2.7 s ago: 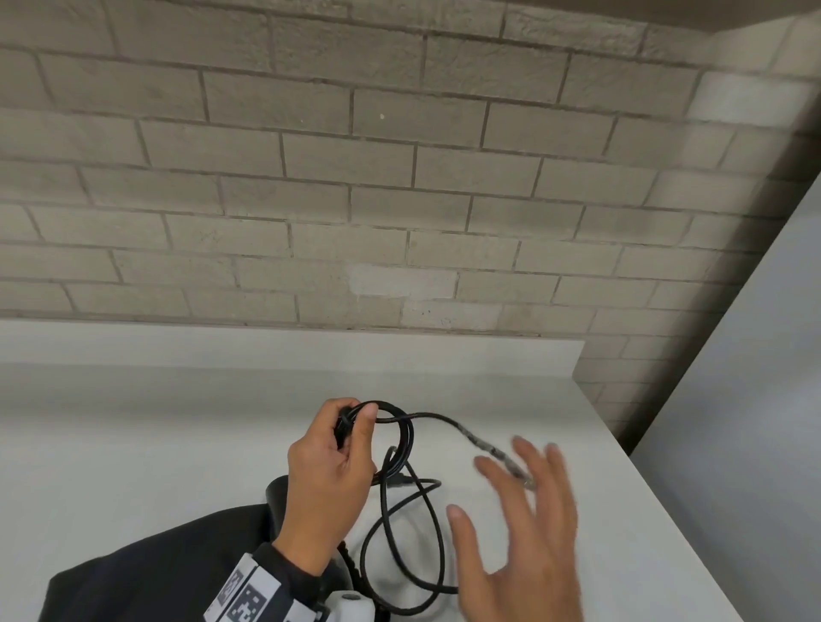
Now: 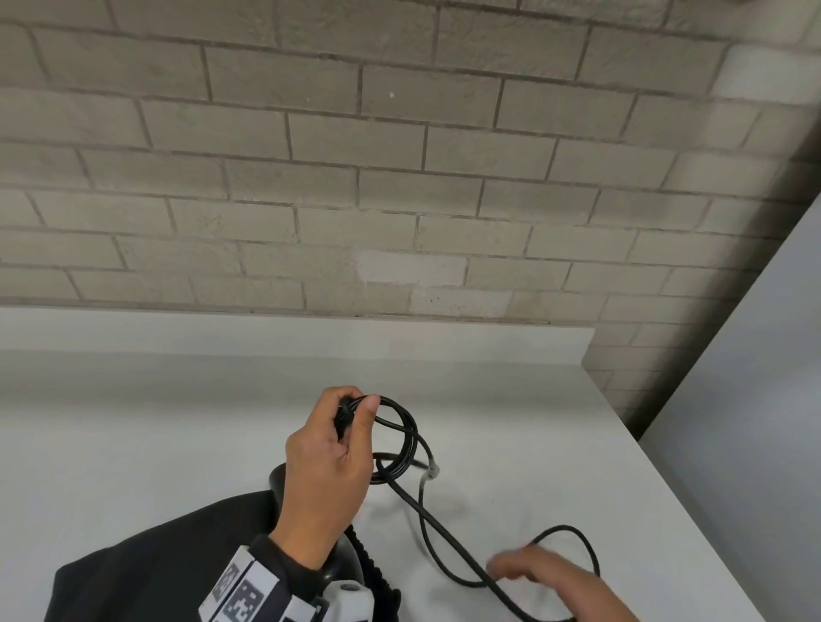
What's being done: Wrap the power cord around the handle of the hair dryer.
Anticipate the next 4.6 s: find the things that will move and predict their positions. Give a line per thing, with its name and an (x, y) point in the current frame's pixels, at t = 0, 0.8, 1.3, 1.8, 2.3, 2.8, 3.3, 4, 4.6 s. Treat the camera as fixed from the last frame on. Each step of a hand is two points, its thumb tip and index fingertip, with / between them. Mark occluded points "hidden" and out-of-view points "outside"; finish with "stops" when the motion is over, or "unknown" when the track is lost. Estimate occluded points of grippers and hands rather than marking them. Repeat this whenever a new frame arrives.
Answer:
black power cord: hidden (410, 436) (375, 421) (367, 418) (378, 427) (407, 443) (447, 471) (442, 460) (443, 463)
black hair dryer: hidden (295, 497) (327, 548) (322, 542) (330, 551) (279, 490) hidden hidden (380, 596)

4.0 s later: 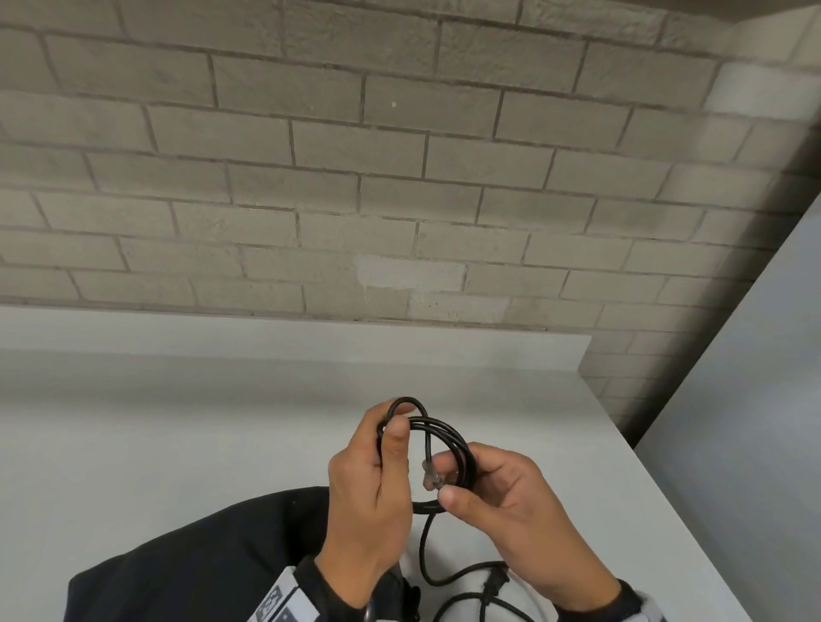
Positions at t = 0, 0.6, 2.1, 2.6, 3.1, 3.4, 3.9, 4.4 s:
black power cord: (439, 462) (440, 465) (453, 461) (451, 459) (460, 475) (461, 475) (461, 461) (450, 456)
black hair dryer: hidden (376, 593) hidden hidden hidden hidden hidden (383, 567)
left hand: (399, 423)/(421, 408) (414, 417)/(422, 457) (431, 429)/(443, 422) (429, 430)/(434, 439) (432, 435)/(439, 448) (445, 441)/(443, 451) (454, 438)/(452, 444) (416, 413)/(418, 425)
right hand: (441, 495)/(432, 473) (437, 491)/(431, 456) (478, 456)/(459, 485) (432, 508)/(423, 501) (536, 494)/(489, 461) (537, 482)/(490, 459) (448, 522)/(426, 482) (590, 529)/(539, 489)

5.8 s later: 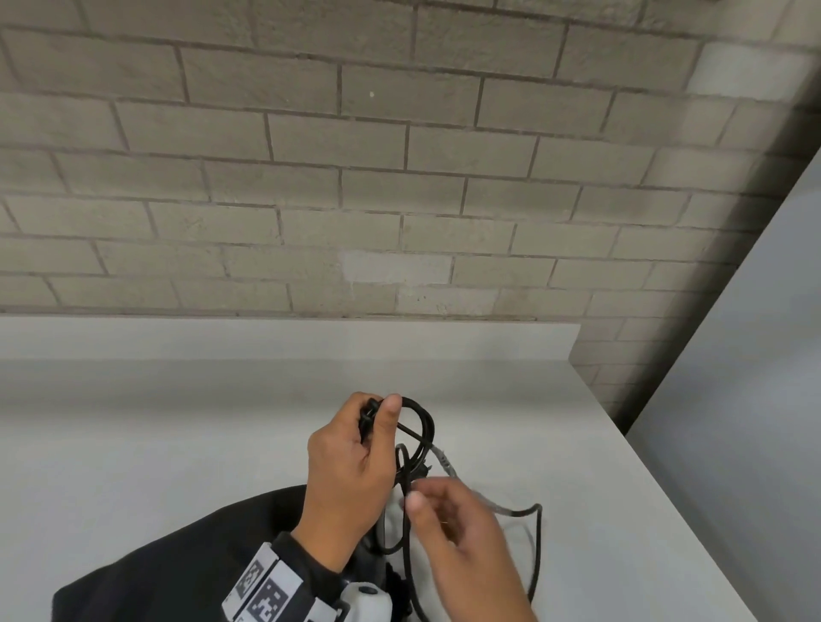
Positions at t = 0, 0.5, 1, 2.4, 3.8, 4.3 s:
black power cord: (416, 444) (391, 433) (405, 433) (393, 436) (421, 463) (408, 444)
black hair dryer: (367, 559) (356, 534) (367, 538) (358, 542) (356, 575) (356, 563)
left hand: (395, 404)/(397, 424) (352, 386)/(359, 412) (375, 394)/(380, 421) (362, 397)/(375, 419) (403, 426)/(398, 455) (379, 411)/(384, 441)

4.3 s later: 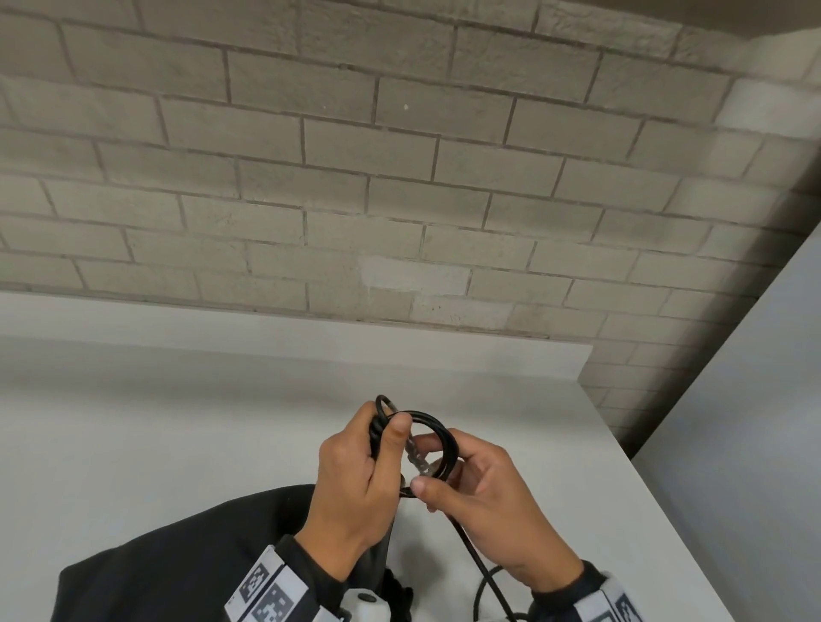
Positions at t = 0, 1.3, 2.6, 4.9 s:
black power cord: (426, 451) (429, 438) (451, 459) (422, 440)
black hair dryer: (372, 564) (381, 571) (386, 570) (381, 539)
left hand: (404, 416)/(403, 446) (420, 421)/(425, 443) (431, 424)/(426, 428) (395, 399)/(398, 414)
right hand: (412, 481)/(410, 454) (422, 461)/(408, 464) (466, 546)/(461, 470) (457, 555)/(455, 554)

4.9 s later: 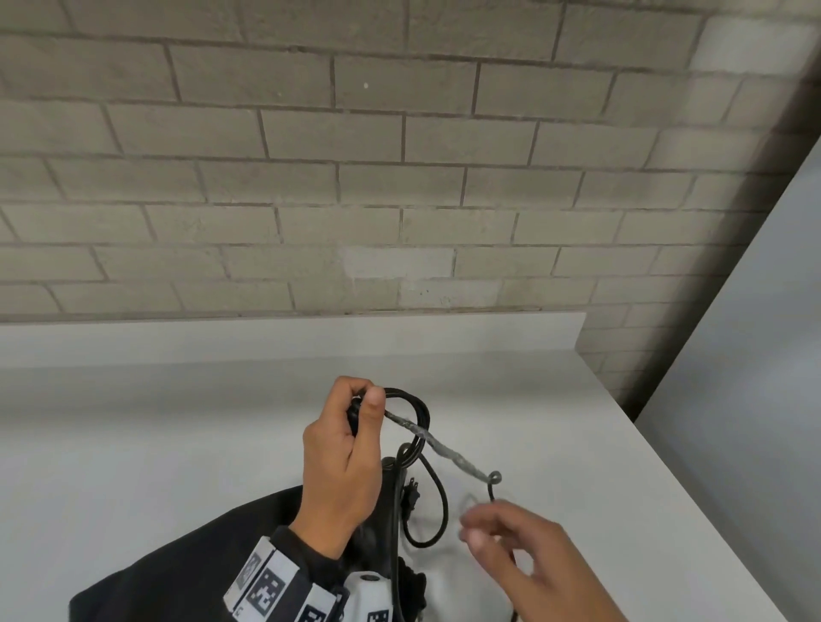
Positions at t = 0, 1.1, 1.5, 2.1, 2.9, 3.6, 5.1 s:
black power cord: (410, 431) (400, 426) (410, 430) (390, 426) (399, 437) (446, 484) (434, 470)
left hand: (376, 393)/(384, 407) (367, 392)/(376, 404) (389, 398)/(393, 409) (359, 391)/(367, 404) (369, 411)/(378, 416) (461, 471)/(433, 473) (392, 430)/(414, 424)

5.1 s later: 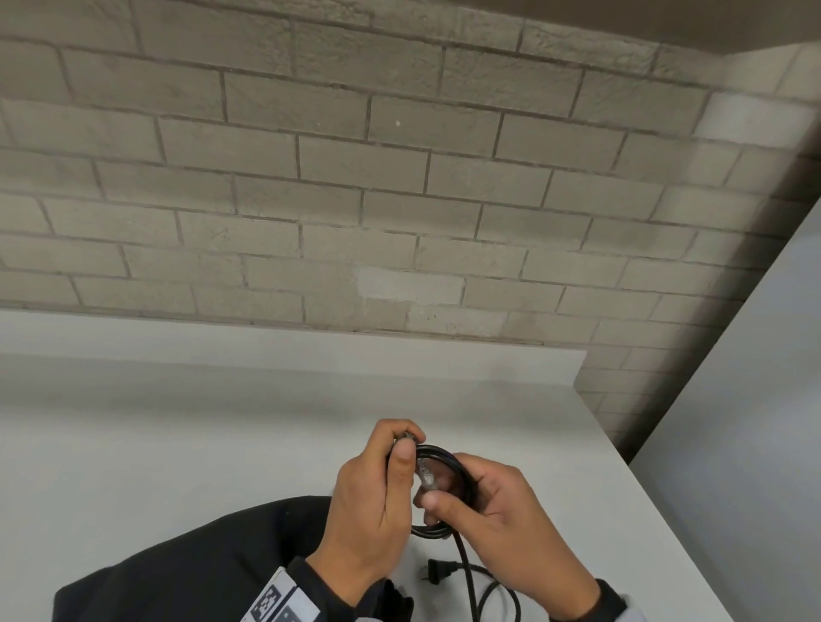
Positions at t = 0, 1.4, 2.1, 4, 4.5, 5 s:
black power cord: (439, 487) (447, 478) (445, 473) (431, 457) (418, 455) (405, 438)
black hair dryer: hidden hidden (379, 585) (379, 557) (371, 543) (372, 534)
left hand: (404, 443)/(422, 441) (438, 451)/(437, 443) (423, 438)/(424, 438) (412, 421)/(415, 428) (390, 415)/(398, 425) (376, 405)/(384, 418)
right hand: (422, 497)/(419, 481) (458, 469)/(463, 497) (438, 532)/(429, 527) (406, 558)/(397, 540) unknown

